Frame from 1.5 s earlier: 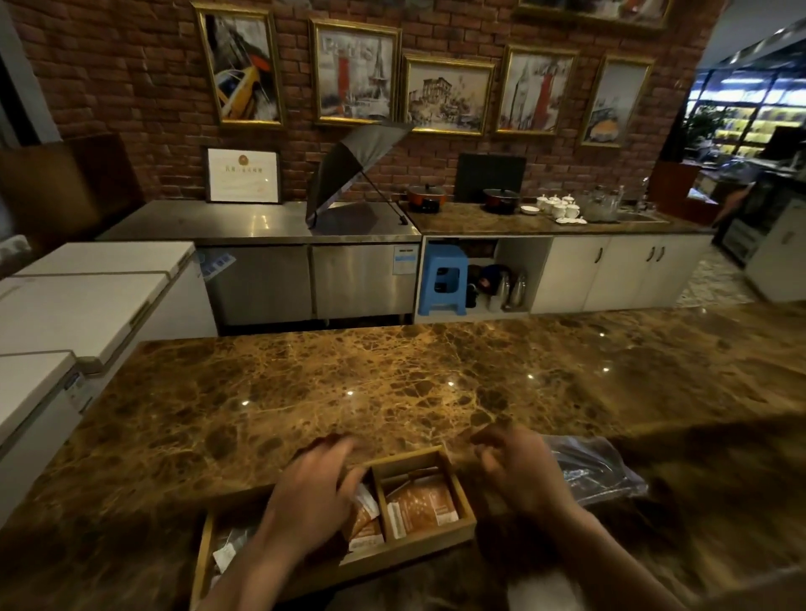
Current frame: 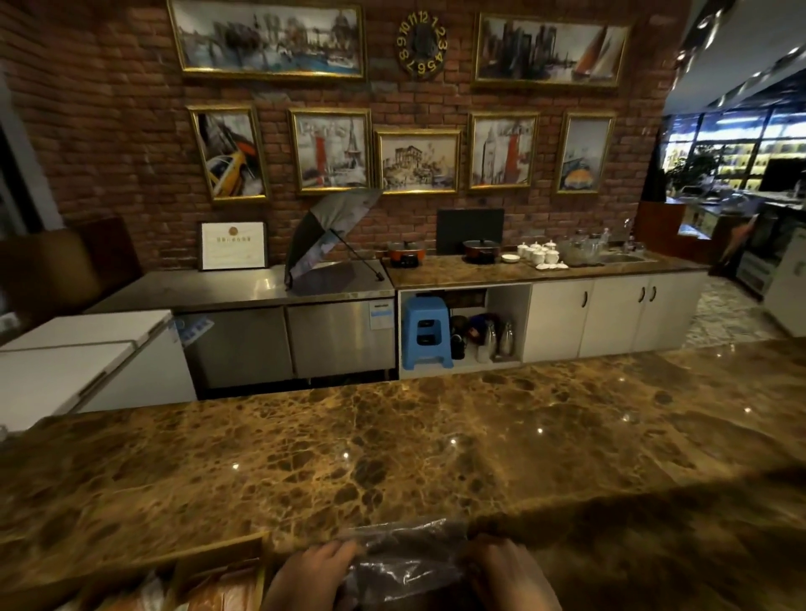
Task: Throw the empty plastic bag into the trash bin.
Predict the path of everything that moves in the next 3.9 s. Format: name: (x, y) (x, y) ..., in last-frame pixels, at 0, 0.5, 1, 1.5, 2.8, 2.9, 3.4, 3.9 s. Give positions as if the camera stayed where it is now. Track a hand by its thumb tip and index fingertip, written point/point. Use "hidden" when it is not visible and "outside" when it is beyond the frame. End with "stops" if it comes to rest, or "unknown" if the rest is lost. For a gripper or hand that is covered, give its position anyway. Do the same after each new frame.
clear empty plastic bag: (403, 559) (376, 401) (333, 298) (65, 351) hidden hidden hidden hidden
left hand: (368, 581)/(377, 523) (322, 433)/(336, 386) (271, 330)/(275, 291) outside unknown
right hand: (454, 549)/(443, 521) (441, 420)/(427, 405) (419, 327)/(401, 308) (207, 346)/(183, 329) unknown

